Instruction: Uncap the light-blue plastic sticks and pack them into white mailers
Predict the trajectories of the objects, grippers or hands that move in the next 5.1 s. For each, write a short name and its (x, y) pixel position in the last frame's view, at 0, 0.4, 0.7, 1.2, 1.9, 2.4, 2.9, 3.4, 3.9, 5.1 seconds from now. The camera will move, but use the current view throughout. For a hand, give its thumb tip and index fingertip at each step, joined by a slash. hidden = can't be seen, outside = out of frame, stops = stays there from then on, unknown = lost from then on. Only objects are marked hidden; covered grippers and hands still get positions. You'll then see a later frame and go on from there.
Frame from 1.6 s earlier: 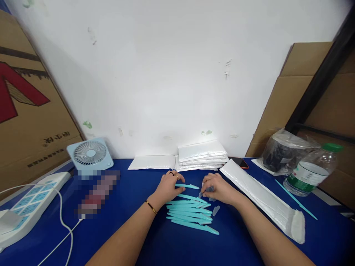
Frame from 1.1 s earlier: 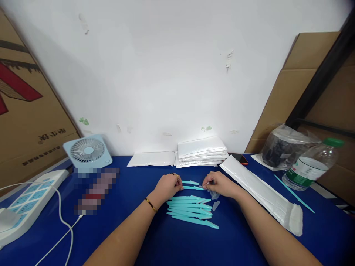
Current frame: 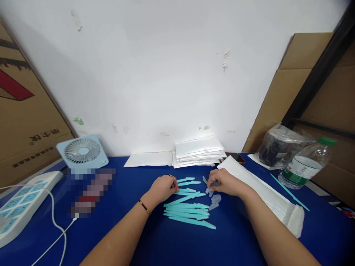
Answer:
light-blue plastic stick: (184, 191) (187, 185) (185, 180) (184, 179) (184, 178) hidden hidden hidden hidden hidden
light-blue plastic stick: (183, 199) (183, 199) (183, 199) (183, 199) (186, 197) (188, 185) (187, 184) hidden hidden hidden
small clear plastic cap: (209, 190) (201, 182) (199, 176) (199, 175) hidden hidden hidden hidden hidden hidden
small clear plastic cap: hidden (211, 193) (211, 193) (211, 193) (211, 193) (211, 193) (211, 193) (209, 192) (200, 187) hidden
left hand: (178, 190)/(176, 191) (180, 186)/(177, 188) (179, 178)/(176, 182) (178, 178)/(176, 181) (185, 199)/(182, 196) (182, 187)/(180, 187) (183, 191)/(183, 185) (181, 193)/(179, 193) (182, 188)/(181, 187) (185, 179)/(182, 182)
right hand: (211, 188)/(208, 188) (206, 182)/(205, 184) (204, 178)/(204, 179) (203, 178)/(204, 178) (207, 186)/(207, 187) (204, 182)/(202, 184) (210, 187)/(207, 185) (212, 193)/(211, 193) (203, 184)/(202, 185) (208, 167)/(207, 167)

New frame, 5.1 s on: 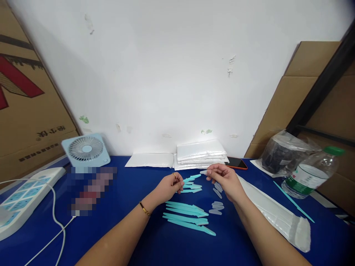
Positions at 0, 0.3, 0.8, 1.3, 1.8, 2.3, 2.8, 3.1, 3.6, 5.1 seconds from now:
light-blue plastic stick: (189, 179) (189, 181) (179, 177) stops
light-blue plastic stick: hidden (185, 206) (187, 207) (189, 184) (190, 185) (188, 186) hidden hidden hidden hidden
light-blue plastic stick: hidden hidden hidden hidden hidden (179, 203) (189, 193) (189, 192) (191, 193) hidden
light-blue plastic stick: hidden hidden hidden hidden hidden hidden hidden hidden (186, 218) (190, 199)
small clear plastic cap: (204, 172) (198, 180) hidden hidden hidden hidden hidden hidden hidden hidden
small clear plastic cap: hidden hidden hidden hidden hidden (213, 185) (204, 187) (199, 191) hidden hidden
left hand: (185, 182)/(182, 185) (184, 183)/(182, 185) (187, 208)/(185, 205) (184, 187)/(182, 189) (185, 187)/(183, 189) (179, 181)/(179, 181) (183, 196)/(181, 195) (186, 194)/(183, 194) (188, 209)/(188, 200) (182, 198)/(181, 199)
right hand: (209, 171)/(208, 171) (203, 179)/(201, 178) (216, 193)/(214, 193) (208, 181)/(206, 181) (205, 180)/(203, 179) (218, 187)/(218, 188) (208, 186)/(206, 187) (201, 189)/(199, 190) (216, 198)/(214, 196) (208, 197)/(206, 197)

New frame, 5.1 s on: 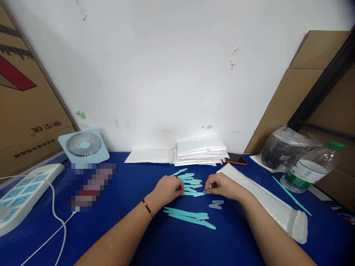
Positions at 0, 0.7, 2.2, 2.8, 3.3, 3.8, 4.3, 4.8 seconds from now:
white padded mailer: (265, 200) (265, 200) (265, 200) (265, 200) (265, 200) (266, 199) (289, 208) (334, 247)
light-blue plastic stick: hidden (186, 212) (190, 186) hidden hidden hidden hidden hidden
light-blue plastic stick: hidden hidden (184, 208) (188, 198) (186, 187) (190, 189) hidden hidden
bunch of light-blue plastic sticks: hidden hidden hidden hidden hidden (189, 182) (196, 194) (188, 198)
small clear plastic cap: (206, 192) (198, 192) hidden hidden hidden hidden hidden hidden
small clear plastic cap: (218, 202) (218, 202) (199, 184) hidden hidden hidden hidden hidden
small clear plastic cap: (215, 206) (215, 206) (215, 206) (205, 189) (202, 176) hidden hidden hidden
left hand: (183, 193)/(182, 194) (183, 192)/(184, 193) (188, 189)/(186, 191) (183, 200)/(185, 198) (184, 189)/(187, 189) (190, 189)/(186, 175) (194, 222)/(194, 183) (185, 226)/(187, 223)
right hand: (208, 191)/(206, 192) (202, 192)/(201, 192) (203, 190)/(203, 189) (209, 193)/(206, 190) (205, 174)/(208, 175) (218, 174)/(214, 171) (233, 182)/(225, 177) (221, 189)/(215, 190)

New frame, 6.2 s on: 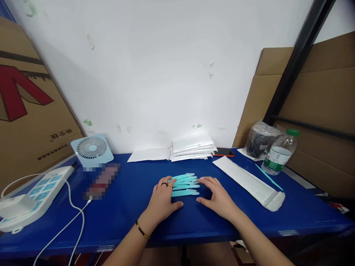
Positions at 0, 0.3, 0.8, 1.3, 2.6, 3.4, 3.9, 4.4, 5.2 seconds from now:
white padded mailer: (248, 183) (248, 183) (248, 183) (248, 183) (246, 177) (190, 164) (171, 168) (185, 168) (189, 139)
bunch of light-blue plastic sticks: (185, 185) (184, 182) (188, 173) (205, 190) (287, 194) (197, 154) hidden hidden hidden
left hand: (182, 201)/(178, 182) (179, 190)/(179, 178) (193, 176)/(190, 176) (197, 183)/(196, 182) (232, 186)/(236, 172) (191, 179)/(188, 160) (175, 176)/(179, 159) (179, 168)/(180, 159) (153, 164)/(158, 165)
right hand: (199, 199)/(197, 183) (195, 192)/(185, 177) (192, 174)/(189, 169) (198, 188)/(197, 178) (306, 216)/(310, 214) (203, 146)/(196, 147) (176, 147)/(180, 146) unknown

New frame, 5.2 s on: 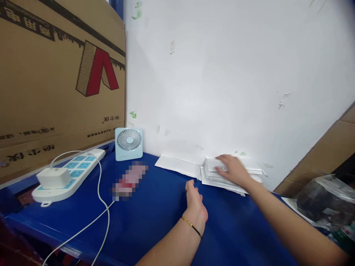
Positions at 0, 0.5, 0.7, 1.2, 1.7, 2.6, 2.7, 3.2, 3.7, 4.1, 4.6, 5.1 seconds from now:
white padded mailer: (178, 166) (182, 172) (196, 185) (217, 180) (195, 169) (176, 155) (173, 159) (180, 181) (187, 188) stops
bunch of light-blue plastic sticks: hidden hidden hidden hidden (250, 215) (230, 216) (235, 217) (242, 222) (241, 226) (247, 244) stops
small clear plastic cap: hidden hidden hidden hidden hidden hidden hidden hidden hidden (242, 208) (245, 209) (249, 207)
left hand: (192, 181)/(192, 183) (180, 171)/(188, 173) (187, 169)/(193, 170) (249, 183)/(234, 170) (215, 169)/(199, 157) (190, 156)/(185, 145) (180, 159)/(176, 150) (176, 186)/(172, 184) (240, 230)/(235, 210) (233, 212)/(231, 203) (227, 205)/(226, 205) (226, 206)/(224, 202)
right hand: (220, 169)/(219, 158) (207, 181)/(199, 179) (239, 214)/(229, 202) (242, 209)/(236, 207) (260, 207)/(260, 221) (244, 211)/(236, 206) (241, 221)/(229, 211) (235, 242)/(224, 234) (245, 215)/(241, 214) (237, 208)/(235, 207) (245, 210)/(244, 210) (259, 223)/(255, 218)

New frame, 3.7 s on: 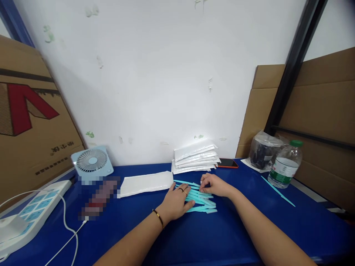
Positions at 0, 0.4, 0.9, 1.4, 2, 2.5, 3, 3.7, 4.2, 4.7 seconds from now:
bunch of light-blue plastic sticks: (195, 198) (199, 210) stops
light-blue plastic stick: (187, 183) (192, 183) stops
light-blue plastic stick: hidden hidden (197, 197) (197, 197) (196, 188) (195, 187) hidden hidden hidden hidden
light-blue plastic stick: hidden hidden hidden hidden (198, 200) (198, 200) (195, 187) (196, 187) hidden hidden
light-blue plastic stick: hidden hidden hidden hidden hidden hidden (198, 202) (196, 190) (193, 188) (196, 189)
light-blue plastic stick: hidden hidden hidden hidden hidden hidden hidden hidden (200, 205) (199, 194)
small clear plastic cap: hidden hidden (214, 198) (214, 198) (210, 187) hidden hidden hidden hidden hidden
small clear plastic cap: hidden hidden hidden hidden (212, 202) (208, 200) (209, 185) hidden hidden hidden
small clear plastic cap: hidden hidden hidden hidden hidden hidden (211, 201) (209, 189) (211, 188) hidden
left hand: (195, 202)/(194, 187) (191, 189)/(192, 183) (190, 186)/(190, 186) (189, 186)/(189, 184) (188, 188)/(185, 191) (195, 200)/(192, 199) (189, 188)/(187, 189) (193, 196)/(189, 193) (191, 194)/(188, 189) (191, 194)/(188, 193)
right hand: (202, 188)/(200, 188) (199, 185)/(198, 184) (206, 183)/(206, 184) (214, 189)/(213, 186) (212, 188)/(213, 187) (212, 202)/(212, 201) (211, 187)/(211, 186) (212, 193)/(213, 190) (212, 189)/(214, 187) (212, 198)/(214, 196)

